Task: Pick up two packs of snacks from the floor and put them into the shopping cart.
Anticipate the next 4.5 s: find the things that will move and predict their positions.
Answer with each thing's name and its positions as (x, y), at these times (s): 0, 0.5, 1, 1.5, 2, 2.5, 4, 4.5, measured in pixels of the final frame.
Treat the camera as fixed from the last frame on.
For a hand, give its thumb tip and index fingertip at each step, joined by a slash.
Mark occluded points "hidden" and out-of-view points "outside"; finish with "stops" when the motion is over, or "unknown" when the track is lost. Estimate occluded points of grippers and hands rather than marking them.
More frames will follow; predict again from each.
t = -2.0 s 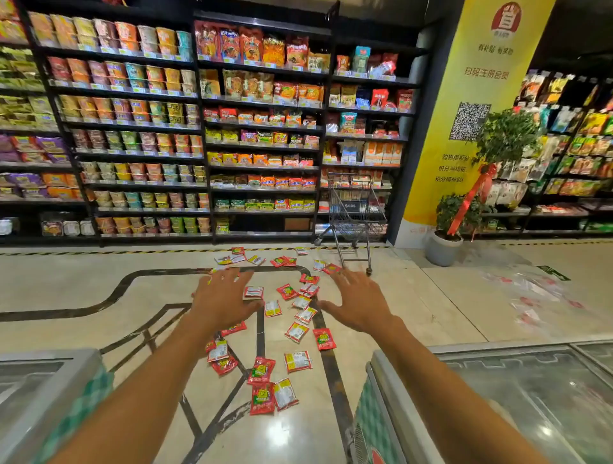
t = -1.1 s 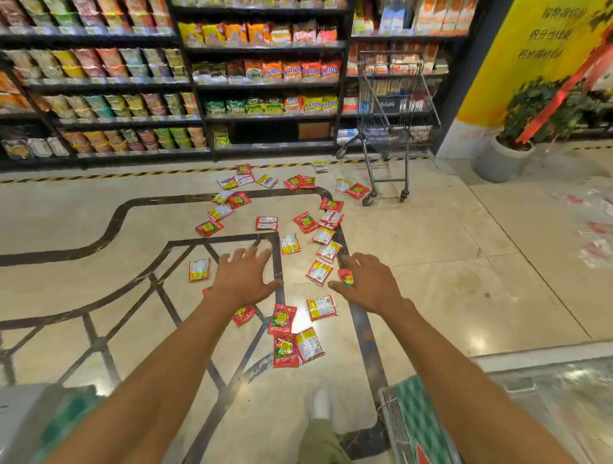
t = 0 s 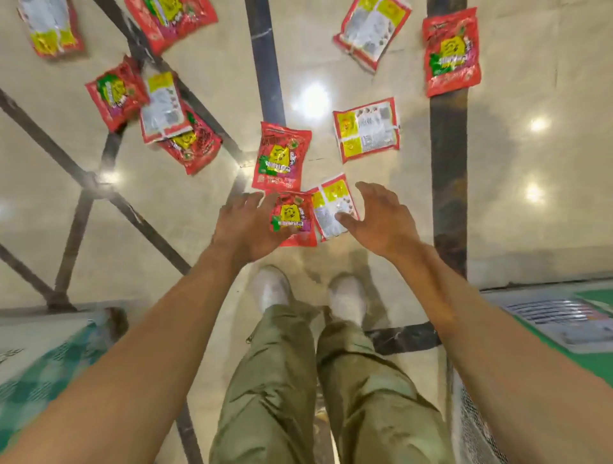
red snack pack: (293, 218) (298, 218) (301, 232) (159, 346) hidden hidden hidden hidden
white-backed red snack pack: (332, 206) (334, 202) (350, 218) (488, 313) hidden hidden hidden hidden
left hand: (294, 227)/(276, 194) (299, 223)/(285, 221) (279, 227)/(275, 230) (69, 298)/(85, 239) unknown
right hand: (339, 212)/(359, 186) (324, 218)/(348, 209) (335, 237)/(345, 225) (500, 402)/(527, 346) unknown

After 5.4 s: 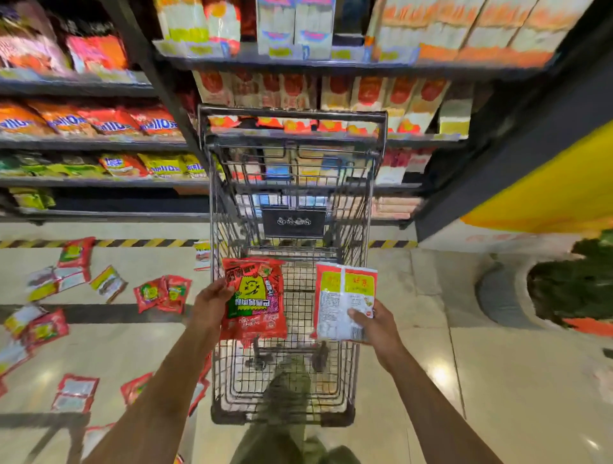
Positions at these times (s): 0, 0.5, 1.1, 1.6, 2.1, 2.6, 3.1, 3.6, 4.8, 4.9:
red snack pack: (253, 298) (267, 268) stops
white-backed red snack pack: (345, 302) (319, 268) stops
left hand: (234, 292)/(235, 285) (257, 263)/(259, 259) (251, 261)/(252, 261) (269, 261)/(260, 258) (282, 315)/(269, 282) outside outside outside outside outside
right hand: (349, 312)/(351, 299) (318, 275)/(322, 271) (325, 276)/(328, 274) (318, 261)/(325, 259) (314, 321)/(324, 293) (290, 463)/(293, 402) outside outside outside outside

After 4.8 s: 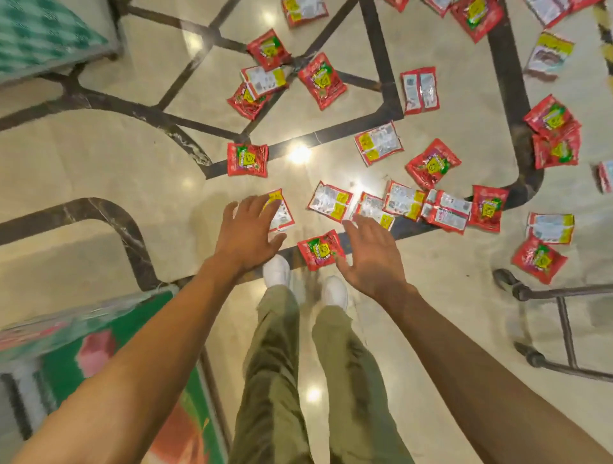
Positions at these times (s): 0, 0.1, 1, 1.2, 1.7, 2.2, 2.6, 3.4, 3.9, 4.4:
white-backed red snack pack: (278, 210) (278, 210) (279, 219) (278, 214) (266, 216) (301, 233) outside outside outside outside
red snack pack: (321, 250) (321, 250) (322, 253) (323, 249) (330, 257) (419, 309) outside outside outside outside
left hand: (282, 236)/(275, 203) (283, 231)/(279, 204) (268, 217)/(281, 204) (269, 213)/(271, 204) (271, 218)/(265, 207) (297, 247)/(302, 215) outside outside outside outside
right hand: (337, 257)/(349, 227) (328, 250)/(335, 225) (315, 253)/(314, 240) (318, 249)/(319, 240) (323, 249)/(333, 242) (440, 323)/(454, 304) outside outside outside outside

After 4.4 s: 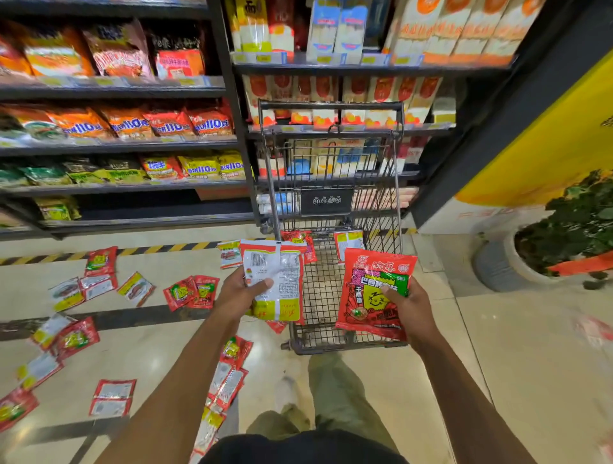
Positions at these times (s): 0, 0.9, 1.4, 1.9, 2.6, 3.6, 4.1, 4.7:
white-backed red snack pack: (273, 281) (305, 223) (298, 242) stops
red snack pack: (376, 293) (363, 231) (356, 238) (350, 243) stops
left hand: (271, 281)/(266, 265) (307, 225)/(302, 219) (303, 237)/(292, 240) (295, 237)/(287, 240) (313, 237)/(301, 219) outside outside outside
right hand: (382, 286)/(384, 276) (366, 224)/(368, 220) unknown

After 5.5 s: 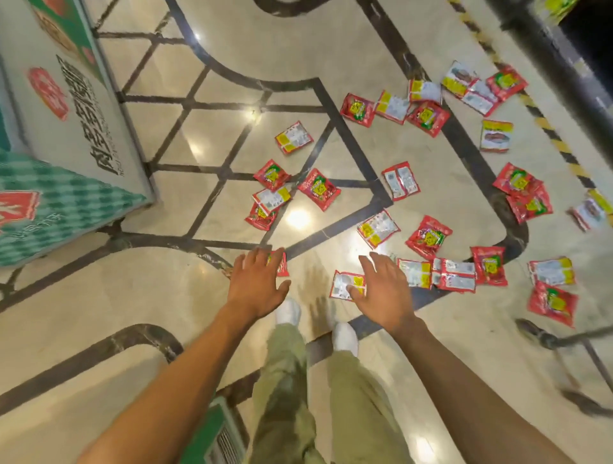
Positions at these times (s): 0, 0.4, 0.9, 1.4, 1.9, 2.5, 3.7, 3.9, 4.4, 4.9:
red snack pack: (279, 263) (279, 263) (272, 263) (274, 272) (281, 268) (306, 297) outside outside outside outside
white-backed red snack pack: (348, 286) (348, 286) (344, 286) (342, 291) (345, 302) (404, 388) outside outside outside outside
left hand: (289, 283)/(279, 250) (292, 275)/(287, 255) (276, 274)/(275, 255) (282, 267)/(278, 261) (285, 260)/(283, 254) (311, 278)/(312, 264) outside outside outside outside
right hand: (350, 288)/(362, 264) (342, 284)/(352, 269) (341, 292)/(341, 273) (340, 290)/(344, 280) (342, 294)/(349, 286) (420, 397)/(442, 380) outside outside outside outside

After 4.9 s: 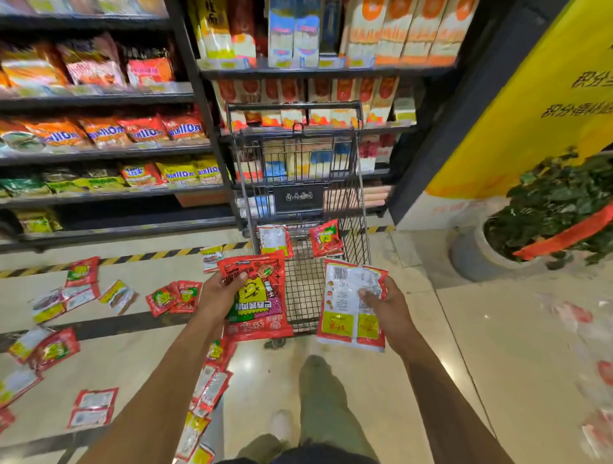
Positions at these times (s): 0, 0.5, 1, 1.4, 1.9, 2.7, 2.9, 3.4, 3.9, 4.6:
red snack pack: (255, 297) (279, 219) (279, 227) (275, 238) (277, 237) (277, 237) (277, 237) (277, 237) (277, 237) hidden
white-backed red snack pack: (352, 304) (336, 221) (327, 230) (326, 235) (326, 232) (326, 232) (326, 232) (326, 232) (326, 232) hidden
left hand: (247, 272)/(246, 270) (273, 206)/(273, 204) (272, 216)/(270, 217) (268, 228)/(262, 229) (275, 226)/(265, 218) (251, 263)/(236, 252) (213, 335)/(192, 326) outside outside outside
right hand: (360, 292)/(365, 278) (339, 213)/(342, 206) (326, 221)/(332, 220) (331, 223)/(333, 225) (329, 233)/(335, 220) (279, 243)/(277, 223) (246, 293)/(240, 271) outside outside outside/(101, 448)

